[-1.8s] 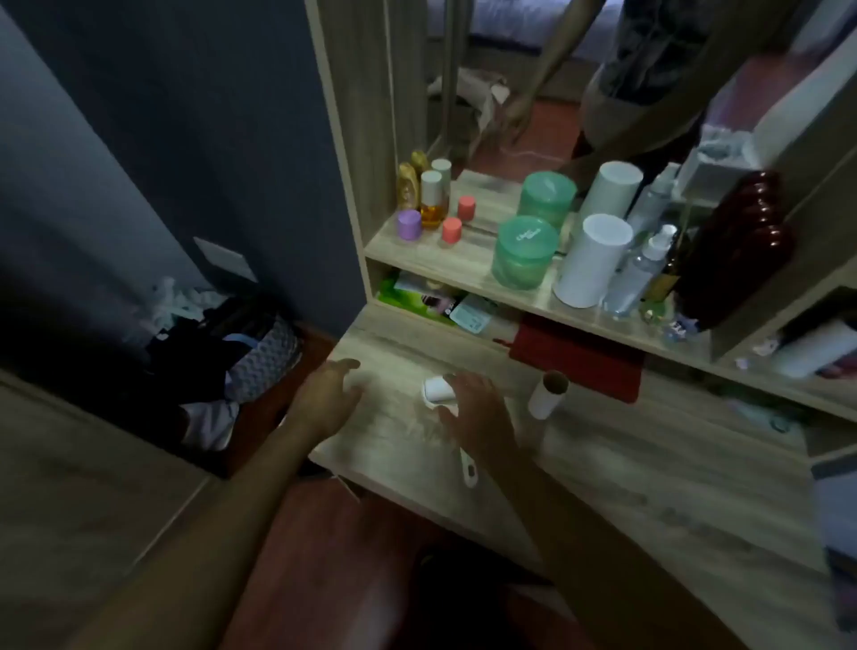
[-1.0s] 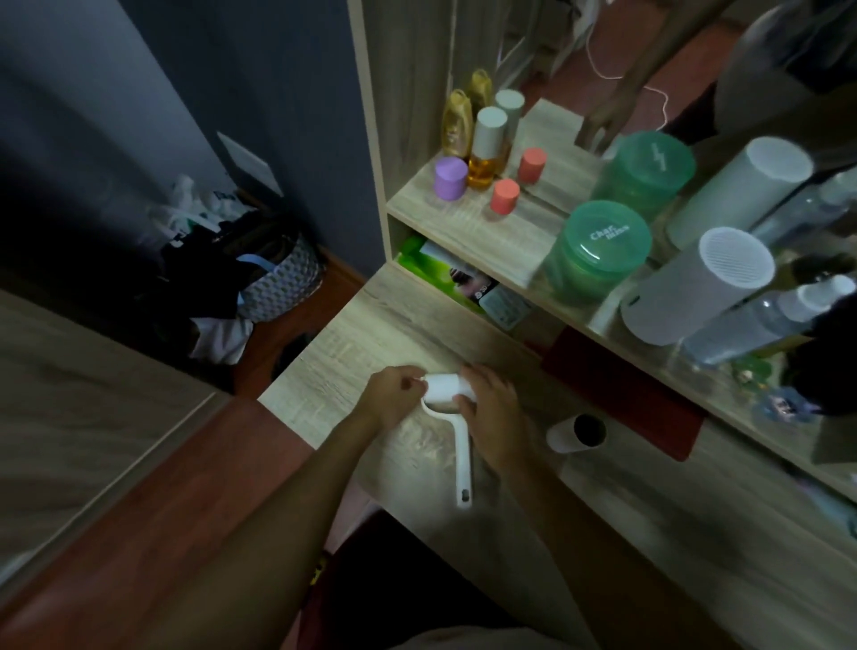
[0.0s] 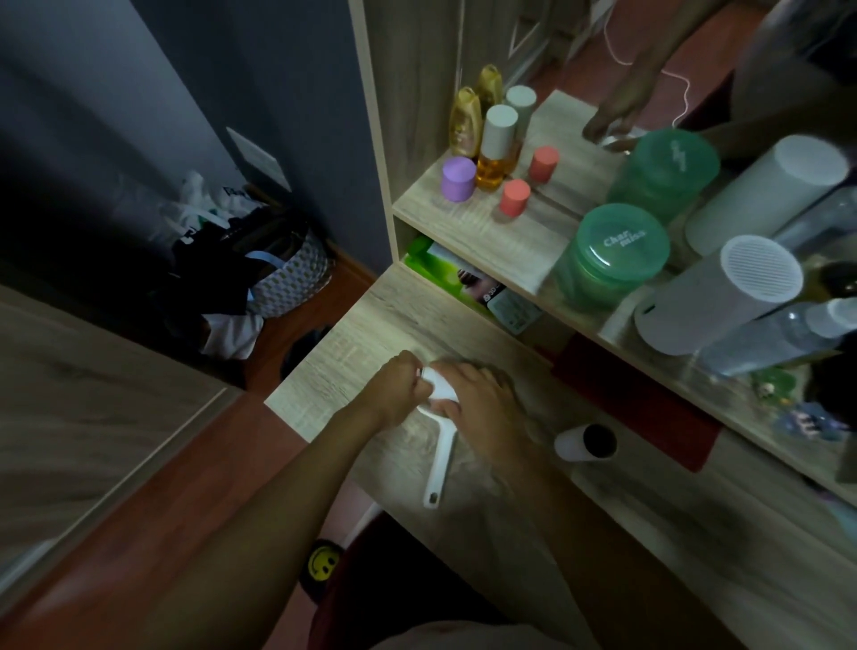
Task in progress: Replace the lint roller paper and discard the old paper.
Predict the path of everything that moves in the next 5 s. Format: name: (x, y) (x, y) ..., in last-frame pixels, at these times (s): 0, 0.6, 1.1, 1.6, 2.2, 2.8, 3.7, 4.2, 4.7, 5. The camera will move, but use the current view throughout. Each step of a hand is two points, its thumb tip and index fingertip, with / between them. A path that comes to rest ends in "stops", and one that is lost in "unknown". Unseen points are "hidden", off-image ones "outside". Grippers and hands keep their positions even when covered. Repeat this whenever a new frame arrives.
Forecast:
white lint roller handle: (446, 428) (423, 412) (414, 397) (423, 398) (425, 393) (422, 393) (420, 388) (430, 389) (403, 376) (411, 368)
white lint paper roll: (442, 387) (446, 369) (453, 361) (461, 376) (464, 377) (460, 377) (457, 379) (466, 382) (481, 383) (479, 376)
left hand: (425, 382)/(417, 376) (417, 369)/(423, 343) (415, 343)/(428, 344) (426, 346)/(439, 350) (437, 339)/(449, 349) (437, 339)/(452, 352) (431, 337)/(447, 350) (445, 335)/(458, 342) (391, 316)/(400, 322) (398, 320)/(402, 331)
right hand: (433, 400)/(435, 359) (436, 373)/(440, 332) (442, 353)/(449, 332) (449, 359)/(453, 346) (460, 356)/(458, 350) (455, 361)/(452, 367) (451, 351)/(451, 349) (445, 334)/(443, 358) (463, 333)/(466, 361) (465, 337)/(465, 357)

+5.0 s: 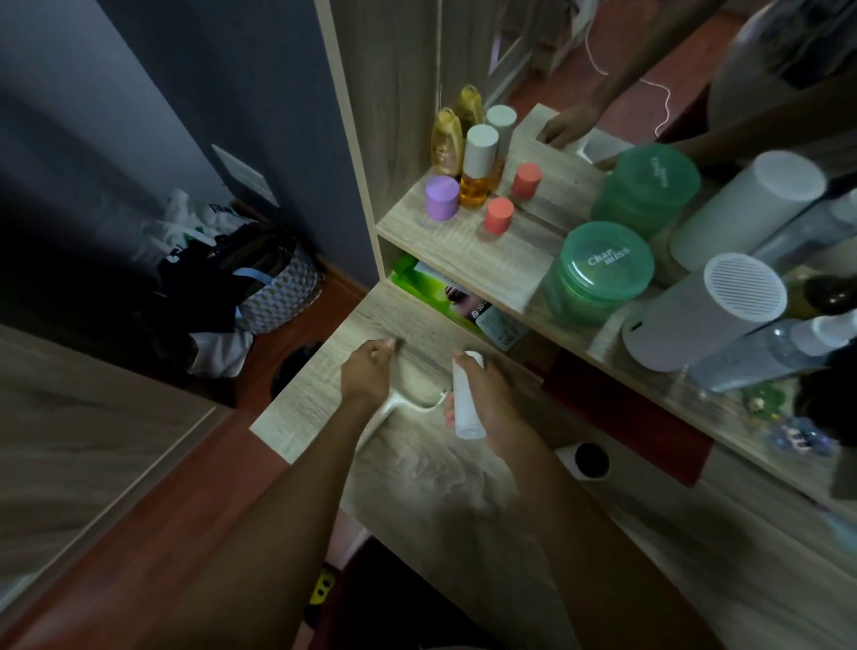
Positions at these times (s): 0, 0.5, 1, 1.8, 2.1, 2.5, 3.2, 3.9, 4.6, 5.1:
white lint roller handle: (394, 399) (383, 384) stops
white lint paper roll: (469, 395) (452, 402) (442, 433) (441, 415) (420, 396) (421, 390) (410, 385) (446, 382) (479, 389) (421, 377)
round white roller end cap: hidden hidden (478, 457) (478, 428) (459, 405) (463, 396) (458, 418) stops
round white roller end cap: hidden hidden hidden hidden hidden hidden hidden (399, 396) (404, 412) (406, 422)
left hand: (385, 340)/(390, 350) (379, 332)/(380, 325) (421, 379)/(434, 397) (409, 367)/(419, 389) (385, 353)/(391, 379) (377, 346)/(383, 372) (362, 359)/(377, 376) (386, 371)/(412, 384) (426, 429)/(417, 394) (336, 382)/(324, 364)
right hand: (453, 356)/(455, 376) (440, 370)/(427, 399) (413, 412)/(426, 417) (431, 388)/(411, 415) (448, 389)/(438, 400) (470, 384)/(448, 394) (462, 387)/(459, 374) (460, 374)/(493, 350) (495, 387)/(473, 394) (435, 372)/(432, 374)

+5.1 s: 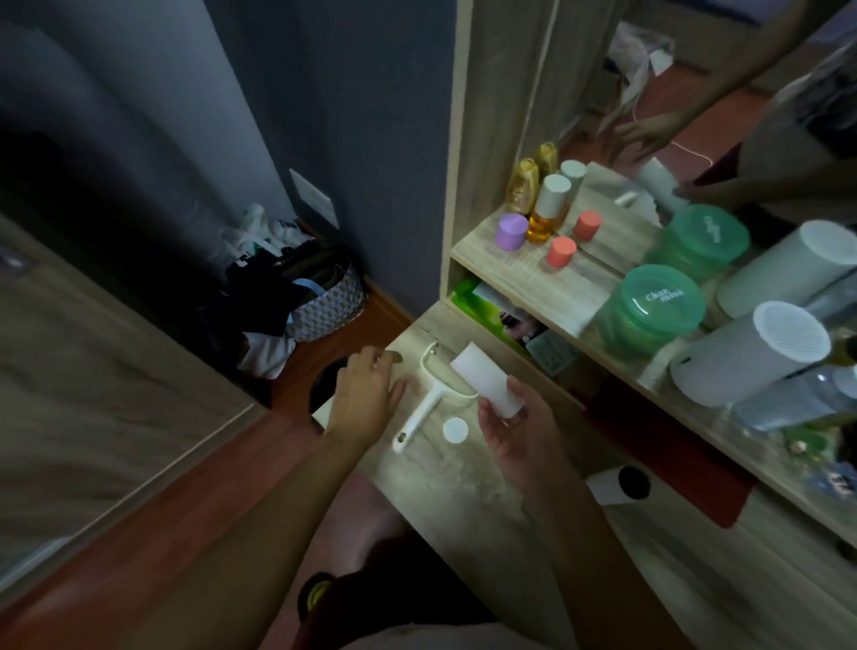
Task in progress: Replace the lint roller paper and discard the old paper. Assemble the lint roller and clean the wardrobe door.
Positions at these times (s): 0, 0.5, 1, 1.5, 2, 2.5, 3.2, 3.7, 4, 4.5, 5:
white lint paper roll: (487, 379) (297, 365) (269, 407) (333, 403) (348, 411) (344, 408) (339, 405) (339, 405) hidden hidden hidden
white lint paper roll: (617, 485) (617, 485) (617, 485) (617, 485) (617, 485) (617, 485) (617, 485) (617, 485) (617, 485) (610, 480) (555, 460)
round white roller end cap: (455, 430) (455, 430) (455, 430) (455, 430) (455, 430) (455, 430) (455, 430) (455, 430) (455, 430) (467, 430) (479, 429)
left hand: (402, 379)/(393, 363) (233, 346)/(230, 335) (215, 364)/(226, 355) (298, 393)/(300, 388) (323, 399)/(324, 379) (312, 393)/(311, 375) (196, 249)/(203, 217) (315, 266)/(324, 249) (423, 347)/(434, 331) (473, 431)/(483, 409) (487, 440)/(485, 421)
right hand: (503, 375)/(492, 382) (299, 381)/(302, 379) (267, 411)/(277, 420) (328, 410)/(347, 406) (344, 416)/(360, 410) (335, 416)/(361, 402) (224, 292)/(272, 269) (380, 336)/(417, 308) (542, 422)/(566, 395) (602, 500)/(603, 477) (565, 459)/(577, 452)

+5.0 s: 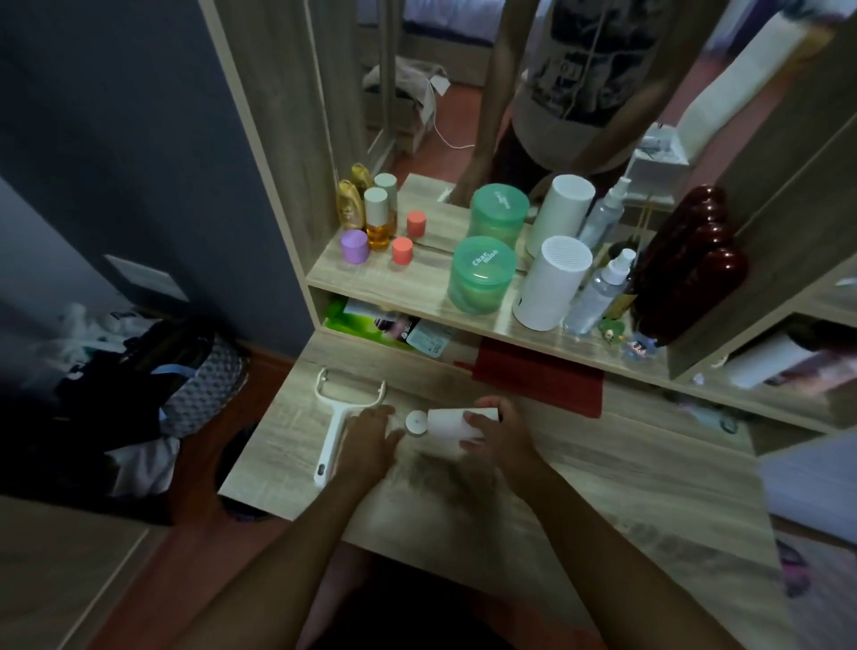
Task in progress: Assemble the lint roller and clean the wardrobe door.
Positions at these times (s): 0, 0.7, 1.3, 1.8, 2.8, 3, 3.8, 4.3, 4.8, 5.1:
white lint roller handle: (340, 411) (340, 411) (340, 411) (340, 411) (340, 411) (339, 409) (351, 424) (354, 407) (313, 404) (275, 389)
white lint paper roll: (461, 423) (365, 408) (326, 383) (331, 385) (307, 409) (283, 429) (309, 397) (320, 382) (279, 384) (242, 380)
round white roller end cap: (416, 422) (411, 421) (406, 420) (401, 404) (320, 431) (295, 453) (300, 437) (308, 423) (268, 430) (231, 427)
left hand: (400, 434)/(394, 419) (320, 389)/(321, 373) (305, 367)/(318, 370) (319, 369)/(330, 375) (285, 377)/(307, 375) (258, 394)/(288, 398) (289, 370)/(306, 362) (302, 357)/(323, 348) (254, 360)/(277, 346) (207, 352)/(224, 331)
right hand: (465, 417)/(473, 408) (354, 412)/(360, 400) (400, 424)/(393, 405) (390, 410)/(391, 396) (365, 401)/(369, 375) (303, 435)/(338, 396) (294, 476)/(337, 397) (297, 458)/(345, 383) (248, 466)/(291, 380) (197, 464)/(241, 375)

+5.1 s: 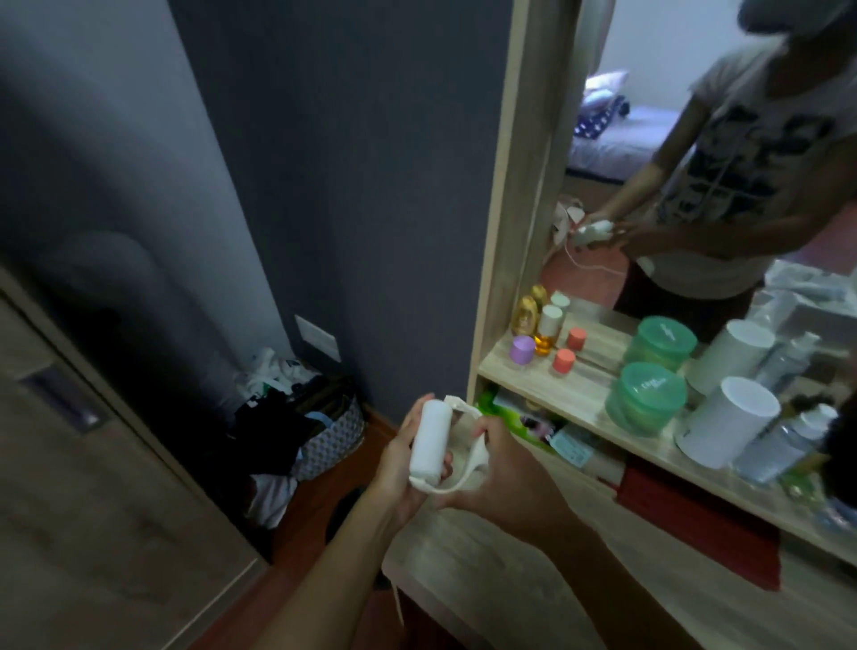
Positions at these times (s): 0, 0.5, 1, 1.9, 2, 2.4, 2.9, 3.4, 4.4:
white lint roller handle: (478, 456) (467, 436) (485, 470) (508, 463) (507, 464) (479, 421) (258, 407) (99, 379) (25, 354)
white lint paper roll: (430, 441) (420, 413) (441, 436) (464, 435) (464, 436) (444, 386) (243, 372) (128, 348) (45, 334)
round white roller end cap: (423, 478) (414, 452) (426, 479) (443, 473) (444, 474) (412, 415) (203, 408) (82, 370) outside
wooden sliding wardrobe door: (94, 509) (94, 509) (94, 509) (94, 509) (94, 509) (94, 509) (94, 509) outside outside
left hand: (426, 412)/(437, 398) (418, 383)/(433, 370) (446, 402)/(467, 397) (471, 401)/(476, 382) (469, 399)/(475, 385) (391, 397)/(388, 372) (142, 449)/(141, 415) (31, 419)/outside (41, 406)/outside
right hand: (431, 499)/(465, 437) (422, 483)/(460, 404) (473, 390)/(454, 399) (487, 466)/(491, 435) (494, 499)/(502, 497) (462, 440)/(473, 461) (255, 422)/(280, 453) (136, 402)/(135, 425) (63, 380)/(54, 395)

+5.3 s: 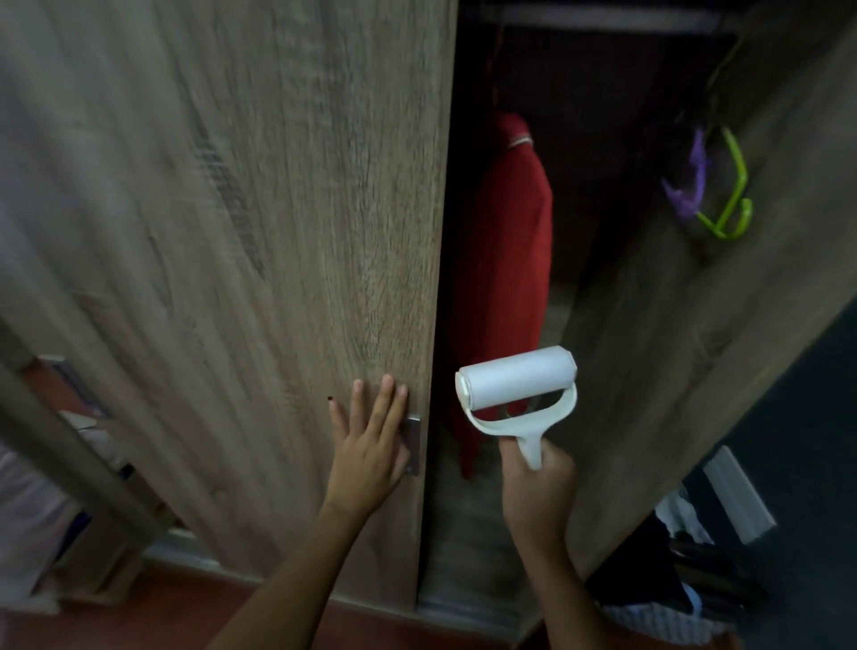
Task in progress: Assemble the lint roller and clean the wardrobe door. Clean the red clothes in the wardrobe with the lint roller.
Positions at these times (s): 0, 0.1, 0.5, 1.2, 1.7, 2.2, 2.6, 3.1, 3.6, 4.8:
white lint roller handle: (528, 429) (506, 424) (451, 412) (374, 402) (351, 402) (587, 349) (620, 317) (506, 219) (441, 309) (406, 375)
white lint paper roll: (517, 377) (495, 373) (439, 363) (367, 359) (336, 362) (587, 298) (612, 280) (489, 182) (423, 285) (387, 354)
round white roller end cap: (462, 390) (442, 386) (391, 380) (321, 369) (296, 370) (540, 288) (571, 275) (450, 187) (395, 293) (365, 365)
wooden sliding wardrobe door: (261, 295) (225, 294) (114, 292) outside outside (192, 182) stops
red polo shirt on a pink hanger: (502, 275) (502, 275) (502, 275) (502, 275) (502, 275) (502, 275) (502, 275) (434, 282) (436, 272) (403, 258)
left hand: (403, 441)/(397, 382) (393, 412)/(361, 354) (336, 384)/(282, 318) (255, 371)/(188, 310) (233, 369)/(169, 307) (430, 267)/(445, 238) (543, 236)/(545, 165) (386, 211)/(375, 210) (353, 255)/(336, 263) (300, 256)/(282, 261)
right hand: (502, 439)/(508, 475) (481, 434)/(483, 468) (430, 422)/(430, 445) (356, 412)/(356, 438) (332, 409)/(340, 413) (566, 344)/(562, 349) (600, 317)/(598, 327) (487, 223)/(489, 235) (432, 312)/(429, 322) (399, 384)/(401, 399)

